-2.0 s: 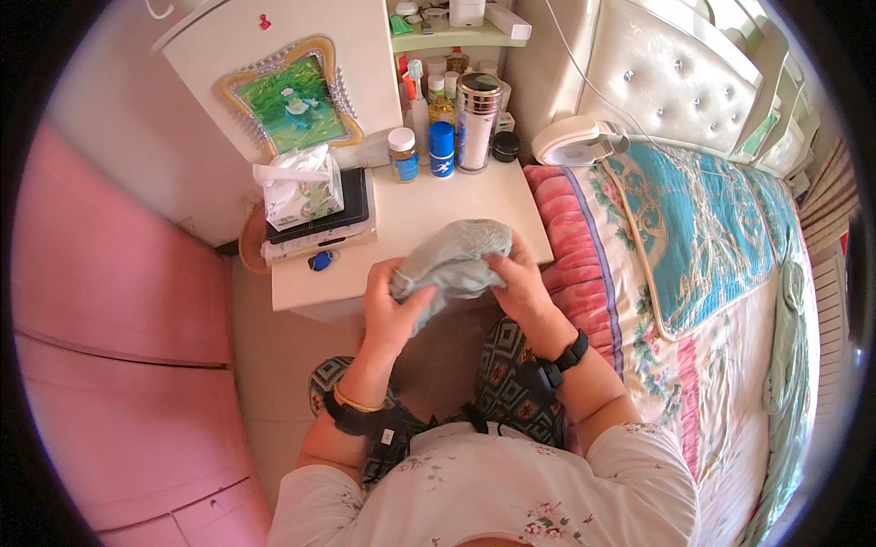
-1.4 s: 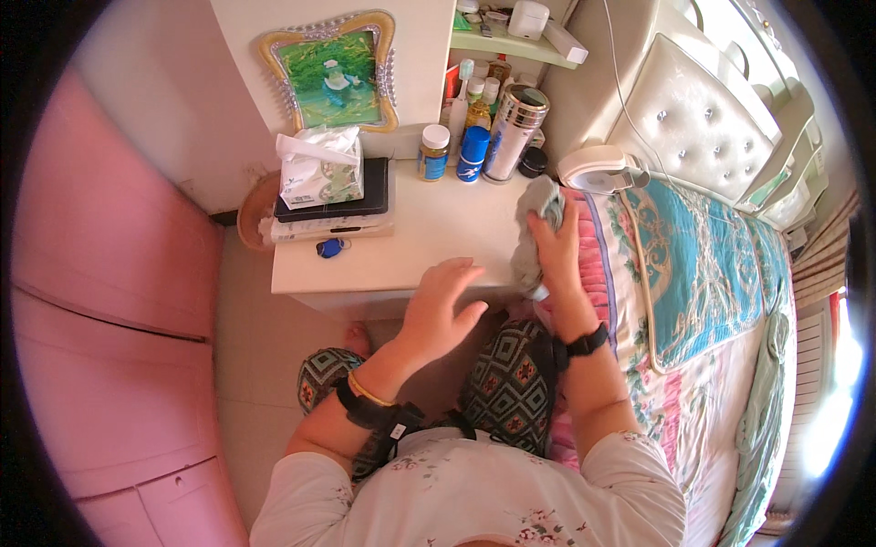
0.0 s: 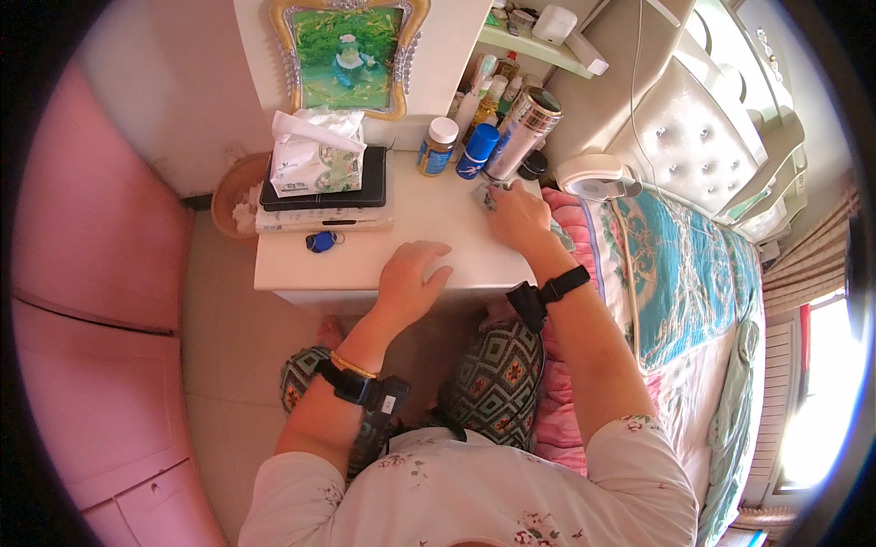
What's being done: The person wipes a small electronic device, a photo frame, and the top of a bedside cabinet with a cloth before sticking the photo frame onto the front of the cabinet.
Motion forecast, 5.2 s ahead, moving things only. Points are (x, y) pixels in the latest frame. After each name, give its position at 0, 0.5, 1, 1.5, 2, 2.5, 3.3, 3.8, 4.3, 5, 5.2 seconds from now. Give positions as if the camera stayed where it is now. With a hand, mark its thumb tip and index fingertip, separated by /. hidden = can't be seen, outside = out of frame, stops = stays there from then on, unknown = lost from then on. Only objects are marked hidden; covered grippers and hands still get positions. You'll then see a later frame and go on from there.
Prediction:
pale green cloth: (504, 200) (503, 227) (519, 232) (515, 236) (513, 236) (514, 169) (528, 202) (492, 288) (480, 316) (532, 194) (524, 207)
silver thermos flask: (521, 135) (521, 135) (521, 135) (521, 132) (507, 157) (454, 178) (456, 178) (465, 173) (526, 137) stops
left hand: (446, 270)/(445, 251) (446, 270)/(445, 251) (449, 257)/(444, 229) (541, 131)/(515, 62) (538, 170)/(497, 79) (473, 193)/(442, 125) (476, 196)/(446, 131) (487, 182)/(438, 112) (537, 135)/(509, 79) (465, 163)/(426, 110) (416, 205)/(389, 162)
right hand: (498, 213)/(496, 196) (499, 232)/(491, 211) (508, 231)/(512, 221) (502, 238)/(503, 227) (502, 245)/(503, 226) (513, 178)/(510, 168) (522, 214)/(514, 204) (491, 310)/(476, 292) (496, 329)/(481, 302) (528, 202)/(533, 192) (522, 217)/(527, 208)

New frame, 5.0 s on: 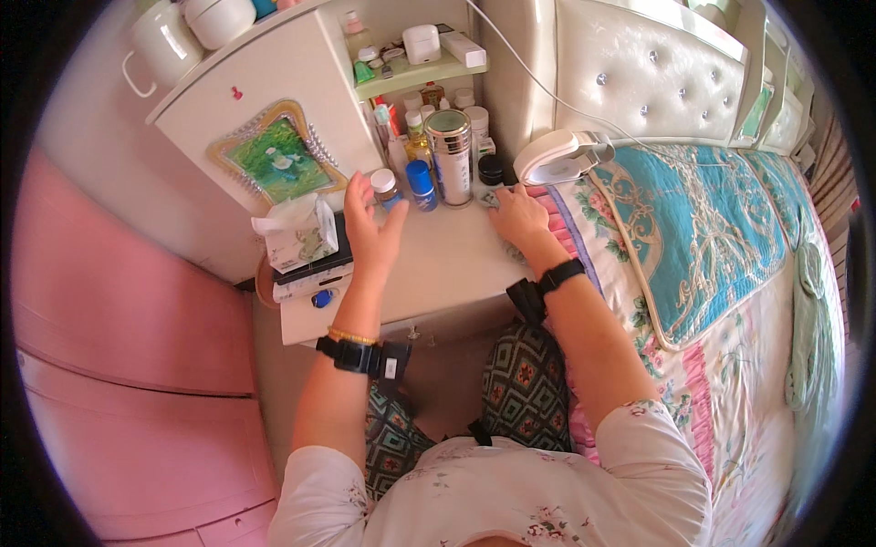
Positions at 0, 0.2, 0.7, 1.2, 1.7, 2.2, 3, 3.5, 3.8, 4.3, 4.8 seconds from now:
pale green cloth: (498, 200) (496, 215) (403, 276) (518, 275) (377, 340) (374, 325) (311, 333) (465, 290) (525, 277) (498, 223) (420, 255)
left hand: (401, 204)/(354, 174) (378, 253)/(346, 226) (340, 303)/(317, 283) (340, 320)/(321, 303) (327, 348)/(310, 333) (335, 347)/(319, 332) (298, 362)/(289, 353) (321, 345)/(313, 334) (346, 328)/(338, 317) (404, 289)/(397, 273) (412, 318)/(413, 304)
right hand: (496, 209)/(500, 197) (496, 225)/(501, 215) (402, 283)/(403, 276) (522, 287)/(520, 269) (389, 348)/(377, 326) (385, 345)/(374, 328) (318, 337)/(309, 322) (478, 307)/(472, 281) (522, 281)/(540, 263) (494, 227)/(507, 210) (432, 278)/(418, 253)

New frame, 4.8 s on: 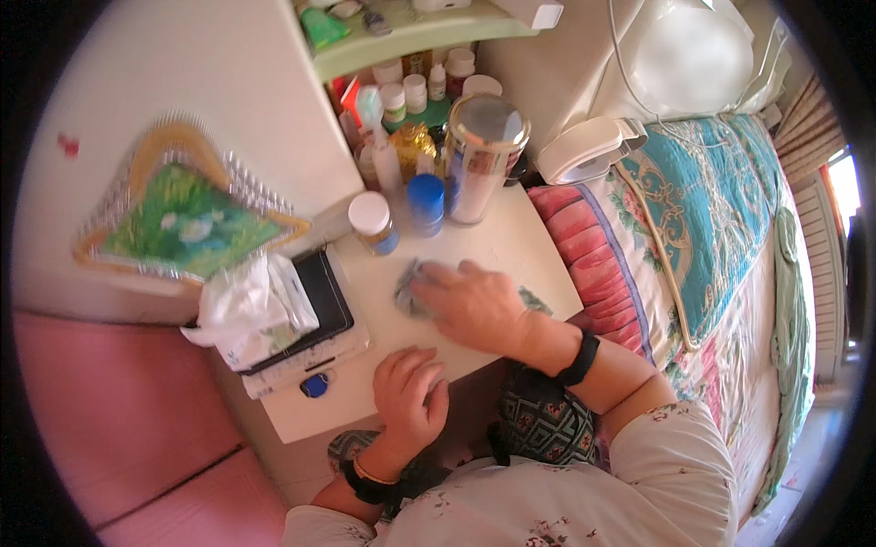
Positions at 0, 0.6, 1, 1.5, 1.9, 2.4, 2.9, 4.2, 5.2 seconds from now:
pale green cloth: (424, 290) (559, 386) (554, 546) outside outside (654, 536) (710, 355) (677, 282) (695, 283)
left hand: (438, 379)/(437, 366) (392, 414)/(396, 405) (294, 508)/(305, 493) outside outside/(628, 529) (637, 470)/(633, 450) (537, 487)/(529, 469) (477, 500)/(470, 486) (596, 436)/(581, 429)
right hand: (445, 318)/(422, 289) (569, 363)/(572, 353) (573, 538)/(560, 532) outside outside (667, 524)/(657, 519) (717, 345)/(721, 336) (681, 306)/(682, 286) (695, 301)/(693, 288)

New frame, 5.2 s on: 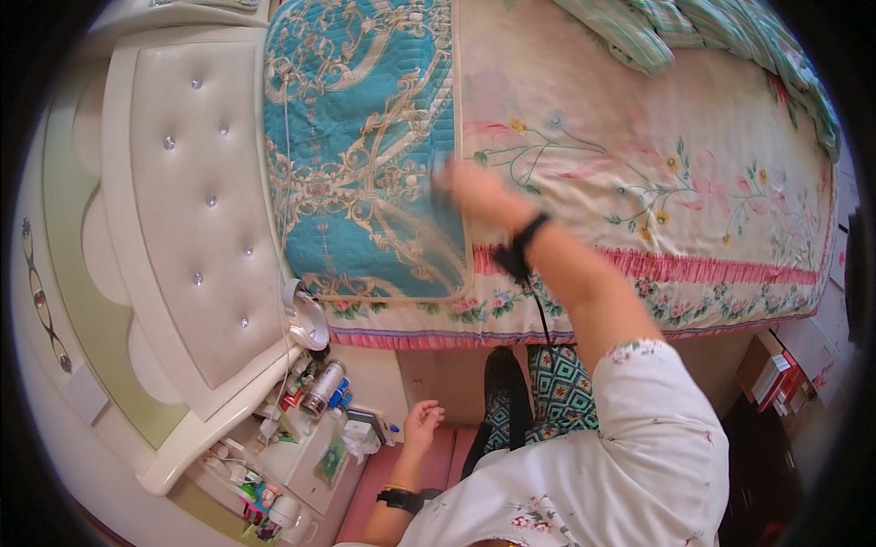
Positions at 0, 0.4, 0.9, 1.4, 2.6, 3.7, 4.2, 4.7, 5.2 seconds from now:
pale green cloth: (443, 185) (502, 195) (601, 277) (658, 336) (528, 208) (696, 304) (612, 444) (580, 483) (519, 481)
left hand: (435, 409)/(435, 403) (444, 393)/(443, 385) (449, 380)/(449, 373) (458, 366)/(457, 356) (473, 372)/(474, 362) (639, 337)/(633, 327) (695, 354)/(693, 344) (717, 421)/(717, 417) (673, 478)/(672, 474)
right hand: (459, 199)/(449, 185) (528, 197)/(518, 191) (515, 376)/(510, 359) (670, 326)/(672, 321) (538, 223)/(533, 203) (706, 316)/(701, 311) (623, 449)/(625, 446) (581, 495)/(577, 490) (511, 494)/(503, 488)

